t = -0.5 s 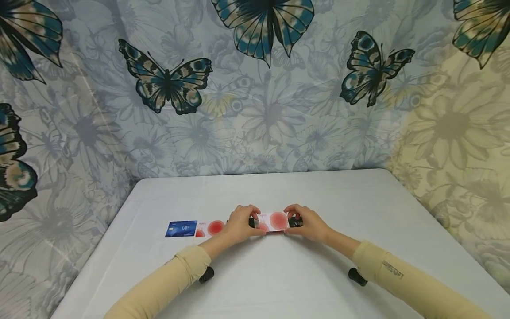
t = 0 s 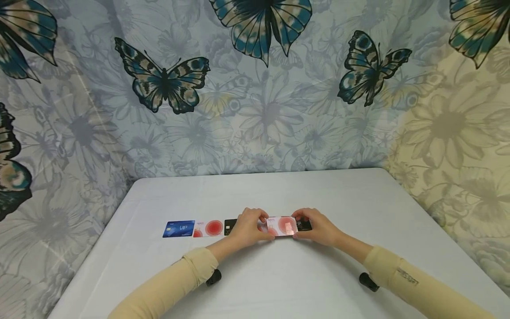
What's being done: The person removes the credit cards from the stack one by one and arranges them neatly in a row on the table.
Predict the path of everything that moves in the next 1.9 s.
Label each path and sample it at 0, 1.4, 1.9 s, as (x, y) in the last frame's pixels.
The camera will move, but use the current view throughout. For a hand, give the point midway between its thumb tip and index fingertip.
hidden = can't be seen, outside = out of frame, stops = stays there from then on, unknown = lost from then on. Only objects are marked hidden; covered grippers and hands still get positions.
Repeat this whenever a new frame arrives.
white and red credit card: (282, 226) (316, 222) (324, 220)
left hand: (278, 229) (314, 225) (322, 223)
right hand: (300, 227) (336, 224) (343, 221)

